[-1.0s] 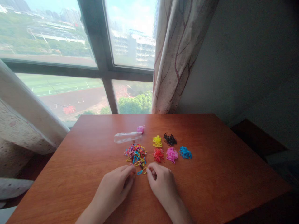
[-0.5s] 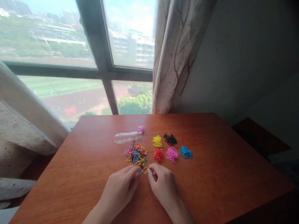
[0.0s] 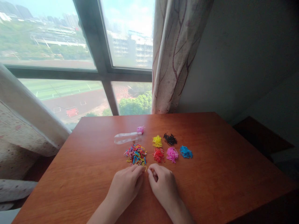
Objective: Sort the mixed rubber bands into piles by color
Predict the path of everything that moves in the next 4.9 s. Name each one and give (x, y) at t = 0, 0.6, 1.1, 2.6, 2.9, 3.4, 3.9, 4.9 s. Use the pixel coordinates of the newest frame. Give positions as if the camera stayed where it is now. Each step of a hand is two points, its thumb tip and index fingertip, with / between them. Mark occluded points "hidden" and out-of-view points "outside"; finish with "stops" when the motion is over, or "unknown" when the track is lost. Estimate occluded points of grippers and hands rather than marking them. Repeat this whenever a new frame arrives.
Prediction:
yellow rubber band: (145, 169) (154, 142) hidden hidden hidden hidden hidden hidden
blue rubber band: (140, 173) (140, 173) (140, 173) (176, 156) (191, 153) hidden hidden hidden
black rubber band: hidden hidden hidden (140, 169) (140, 169) (140, 169) (140, 169) (149, 157)
left hand: (140, 173)/(142, 175) (153, 141)/(152, 144) (148, 145)/(148, 149) (130, 173)/(135, 176) (130, 173)/(135, 174) (131, 173)/(136, 174) (133, 173)/(137, 170) (144, 160)/(146, 161)
right hand: (152, 170)/(149, 174) (152, 173)/(149, 176) (152, 173)/(149, 177) (179, 160)/(178, 161) (195, 156)/(195, 157) (192, 157)/(192, 158) (153, 168)/(150, 171) (149, 174)/(147, 178)

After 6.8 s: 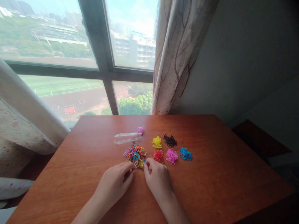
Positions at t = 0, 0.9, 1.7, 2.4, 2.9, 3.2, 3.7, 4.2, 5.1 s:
blue rubber band: (144, 162) (164, 159) (190, 158) hidden hidden hidden hidden hidden hidden
black rubber band: hidden (140, 169) (140, 169) (138, 169) (137, 169) (148, 159) (168, 137) hidden hidden
left hand: (131, 172)/(135, 173) (133, 174)/(137, 176) (133, 174)/(137, 177) (134, 171)/(139, 170) (132, 171)/(137, 172) (142, 160)/(145, 161) (165, 138)/(165, 136) (166, 137)/(165, 134) (123, 159)/(126, 154)
right hand: (148, 166)/(146, 167) (168, 164)/(166, 167) (194, 158)/(193, 159) (150, 170)/(147, 174) (150, 172)/(147, 176) (150, 174)/(148, 179) (150, 173)/(147, 178) (150, 173)/(148, 178) (149, 169)/(146, 160)

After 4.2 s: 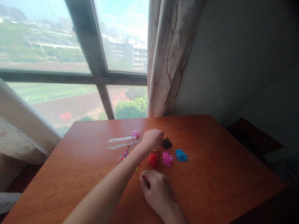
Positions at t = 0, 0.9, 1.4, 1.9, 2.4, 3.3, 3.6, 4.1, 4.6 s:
left hand: (162, 140)/(161, 137) (117, 165)/(121, 159) (121, 169)/(127, 167) (115, 167)/(120, 165) (120, 174)/(124, 174) (120, 178)/(125, 179) (120, 177)/(125, 178) (126, 178)/(129, 180) (128, 180)/(132, 182)
right hand: (145, 178)/(143, 183) (145, 173)/(142, 165) (141, 169)/(140, 153) (143, 171)/(138, 158) (144, 171)/(141, 166) (140, 174)/(135, 170) (140, 175)/(136, 174) (138, 174)/(136, 176) (135, 174)/(135, 176)

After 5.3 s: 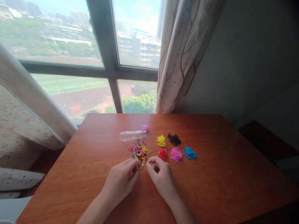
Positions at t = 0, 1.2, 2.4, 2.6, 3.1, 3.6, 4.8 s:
yellow rubber band: (143, 164) (159, 141) hidden hidden hidden hidden hidden
red rubber band: hidden hidden (156, 162) (163, 158) hidden hidden hidden
left hand: (138, 168)/(140, 170) (155, 142)/(154, 144) (134, 170)/(138, 173) (134, 171)/(138, 174) (135, 173)/(140, 175) (134, 171)/(138, 174) (133, 171)/(137, 172)
right hand: (147, 165)/(146, 167) (155, 167)/(151, 168) (154, 162)/(153, 166) (162, 161)/(161, 164) (170, 162)/(168, 165) (162, 165)/(159, 167) (152, 170)/(150, 173)

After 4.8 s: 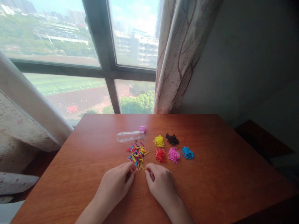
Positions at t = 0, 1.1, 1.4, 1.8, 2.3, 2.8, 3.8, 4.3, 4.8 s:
pink rubber band: (136, 167) (171, 151) (176, 151) hidden hidden hidden hidden hidden hidden
left hand: (131, 172)/(134, 173) (167, 155)/(168, 156) (173, 152)/(174, 151) (160, 151)/(162, 152) (129, 164)/(132, 165) (126, 164)/(129, 164) (129, 167)/(134, 166) (131, 170)/(133, 171) (130, 170)/(136, 168)

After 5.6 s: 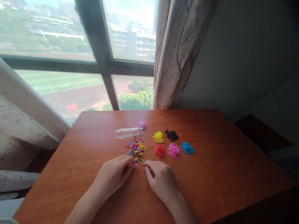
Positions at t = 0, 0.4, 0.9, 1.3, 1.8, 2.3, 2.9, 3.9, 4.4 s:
red rubber band: hidden (133, 162) (143, 154) (158, 148) hidden hidden hidden hidden hidden
yellow rubber band: (141, 162) (141, 162) (141, 162) (141, 162) (141, 162) (142, 162) (152, 153) hidden hidden
left hand: (131, 166)/(135, 165) (129, 166)/(134, 166) (140, 157)/(143, 158) (154, 151)/(155, 152) (134, 157)/(135, 157) (131, 166)/(134, 167) (130, 167)/(134, 169) (129, 167)/(133, 170) (130, 167)/(135, 166)
right hand: (149, 168)/(144, 167) (149, 168)/(144, 168) (149, 169)/(145, 171) (149, 169)/(147, 173) (150, 168)/(146, 170) (148, 164)/(145, 166) (155, 156)/(153, 158) (153, 159)/(149, 161) (149, 166)/(146, 170)

